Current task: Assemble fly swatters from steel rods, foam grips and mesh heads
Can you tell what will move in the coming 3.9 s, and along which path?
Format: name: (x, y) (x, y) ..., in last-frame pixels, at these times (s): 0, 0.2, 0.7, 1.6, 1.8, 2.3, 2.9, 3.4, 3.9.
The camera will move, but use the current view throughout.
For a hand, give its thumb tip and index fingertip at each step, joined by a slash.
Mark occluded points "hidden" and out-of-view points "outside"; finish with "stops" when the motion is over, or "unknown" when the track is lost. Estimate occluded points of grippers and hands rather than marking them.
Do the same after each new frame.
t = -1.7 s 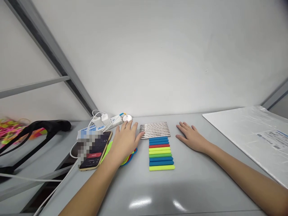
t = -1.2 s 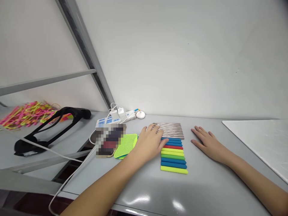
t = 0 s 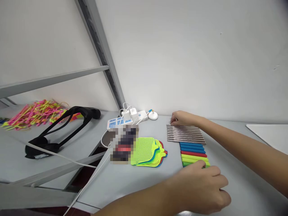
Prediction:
telescopic steel rod: (182, 126) (182, 125) (187, 113) (234, 183) (234, 184) (244, 183) (268, 171) (249, 152) (246, 151)
neon yellow foam grip: (208, 182) (208, 182) (208, 182) (208, 182) (211, 186) (224, 176) (211, 163) (204, 157) (204, 157)
left hand: (217, 193)/(213, 200) (217, 195)/(212, 202) (222, 203)/(212, 192) (224, 176)/(208, 177) (216, 168)/(227, 168) (240, 186)/(246, 175) (218, 170)/(219, 167) (210, 162)/(211, 161) (211, 162)/(211, 159)
right hand: (172, 124)/(172, 125) (172, 124)/(173, 125) (184, 114)/(180, 114) (211, 192)/(210, 184) (214, 192)/(218, 190) (227, 184)/(224, 180) outside/(267, 168) outside/(261, 145) (278, 134)/(258, 146)

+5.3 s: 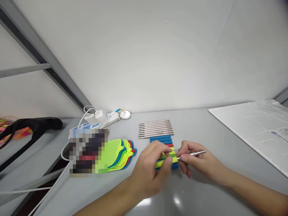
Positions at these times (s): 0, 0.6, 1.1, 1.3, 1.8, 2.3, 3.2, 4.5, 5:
telescopic steel rod: (184, 157) (204, 136) (199, 137) (199, 136) (193, 150) (185, 158) (177, 157) (179, 159) (160, 150)
neon yellow foam grip: (165, 162) (206, 164) (213, 168) (211, 165) (211, 189) (194, 172) hidden hidden (180, 154)
neon yellow mesh swatter head: (110, 153) (110, 153) (120, 153) (118, 155) (170, 142) (165, 156) (141, 144) (142, 145) (122, 141)
left hand: (169, 159)/(172, 156) (143, 155)/(143, 148) (111, 176)/(116, 165) (107, 170)/(116, 165) (175, 175)/(176, 187) (174, 173)/(182, 155) (149, 145)/(155, 145) (160, 148)/(163, 174) (146, 139)/(156, 140)
right hand: (179, 156)/(183, 159) (202, 131)/(200, 142) (196, 131)/(192, 139) (197, 130)/(192, 138) (183, 161)/(185, 165) (177, 171)/(176, 171) (180, 164)/(166, 153) (178, 161)/(175, 164) (182, 158)/(186, 162)

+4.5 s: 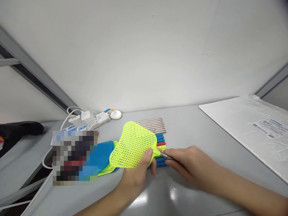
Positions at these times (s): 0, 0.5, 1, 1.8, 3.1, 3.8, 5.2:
telescopic steel rod: (170, 158) (151, 150) (144, 143) (156, 165) (137, 139) (112, 162) (100, 138)
neon yellow foam grip: hidden (171, 152) (174, 145) hidden (213, 120) (203, 141) hidden
neon yellow mesh swatter head: (134, 146) (106, 145) (81, 144) (81, 188) outside outside hidden
left hand: (150, 149)/(154, 174) (135, 140)/(146, 140) (116, 133)/(131, 141) (149, 154)/(146, 176) (122, 133)/(123, 153) (149, 146)/(146, 168) (117, 125)/(117, 144)
right hand: (169, 160)/(167, 163) (173, 156)/(177, 159) (175, 147)/(183, 153) (169, 158)/(172, 157) (183, 127)/(185, 129) (162, 151)/(166, 150) (183, 125)/(190, 127)

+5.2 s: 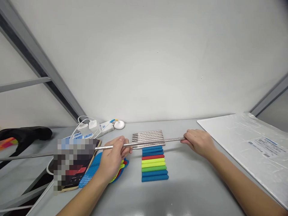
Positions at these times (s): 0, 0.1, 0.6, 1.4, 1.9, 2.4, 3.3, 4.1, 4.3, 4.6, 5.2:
telescopic steel rod: (108, 147) (106, 147) (104, 161) (106, 165) (103, 155) (128, 144) (144, 144) (149, 160) (148, 163) (145, 154) (146, 168)
neon yellow foam grip: hidden hidden hidden hidden hidden hidden hidden (194, 156) (194, 161) (169, 154) (157, 171)
neon yellow mesh swatter head: hidden hidden hidden hidden hidden (12, 164) (57, 160) (90, 166) (96, 163) (92, 153) (114, 155)
left hand: (124, 136)/(122, 154) (124, 136)/(124, 153) (134, 144)/(134, 161) (141, 149)/(141, 169) (118, 139)/(121, 158) (78, 137)/(99, 144) (97, 137)/(112, 141) (112, 154)/(127, 153) (115, 154)/(130, 153) (114, 144)/(127, 143) (132, 151)/(148, 154)
right hand: (182, 139)/(188, 142) (183, 137)/(188, 140) (180, 141)/(183, 140) (169, 160)/(179, 161) (181, 145)/(187, 147) (195, 134)/(204, 136) (184, 139)/(198, 144) (163, 162)/(179, 165) (162, 167)/(178, 169) (168, 159)/(172, 160) (158, 170)/(165, 185)

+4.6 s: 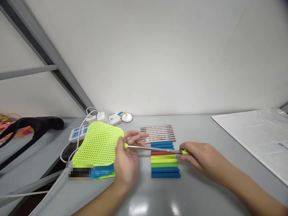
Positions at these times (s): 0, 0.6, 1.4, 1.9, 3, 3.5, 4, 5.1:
telescopic steel rod: (155, 149) (158, 165) (187, 138) (197, 137) hidden (196, 138) stops
neon yellow foam grip: (185, 152) (172, 171) (211, 156) (213, 161) (207, 157) stops
neon yellow mesh swatter head: (100, 145) (123, 148) (158, 116) (184, 121) stops
telescopic steel rod: (156, 126) (156, 126) (156, 126) (156, 126) (153, 129) (170, 113) hidden (194, 144)
blue foam grip: (166, 175) (166, 175) (166, 175) (166, 175) hidden hidden (171, 185) (164, 167)
left hand: (122, 137)/(136, 137) (142, 146)/(160, 151) (172, 178)/(177, 178) (167, 174)/(165, 183) (178, 193)/(170, 185) (178, 196)/(170, 183) (174, 196)/(166, 184) (172, 168)/(171, 175)
right hand: (182, 157)/(185, 157) (172, 169)/(179, 186) (199, 144)/(203, 162) (202, 141)/(209, 150) (154, 127)/(155, 129) (174, 122)/(176, 121) unknown

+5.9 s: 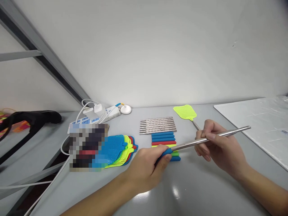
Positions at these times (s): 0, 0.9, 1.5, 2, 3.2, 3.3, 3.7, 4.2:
telescopic steel rod: (211, 138) (196, 164) (192, 163) (192, 153) (229, 168) (228, 159) (189, 175) (206, 176)
blue foam grip: (165, 154) (174, 166) (174, 164) (162, 152) (188, 170) (200, 169) hidden hidden
blue mesh swatter head: (109, 151) (109, 151) (109, 151) (109, 151) (109, 151) (109, 151) (111, 153) (156, 140)
left hand: (169, 156)/(166, 164) (174, 171)/(170, 169) (175, 169)/(173, 167) (149, 134)/(162, 140) (167, 176)/(158, 169) (141, 175)/(140, 159) (108, 174)/(112, 161) (146, 162)/(156, 169)
right hand: (203, 132)/(209, 140) (182, 164)/(193, 164) (177, 170)/(186, 167) (184, 140)/(180, 150) (206, 151)/(204, 169) (208, 147)/(204, 160) (182, 159)/(183, 159) (187, 161)/(186, 155)

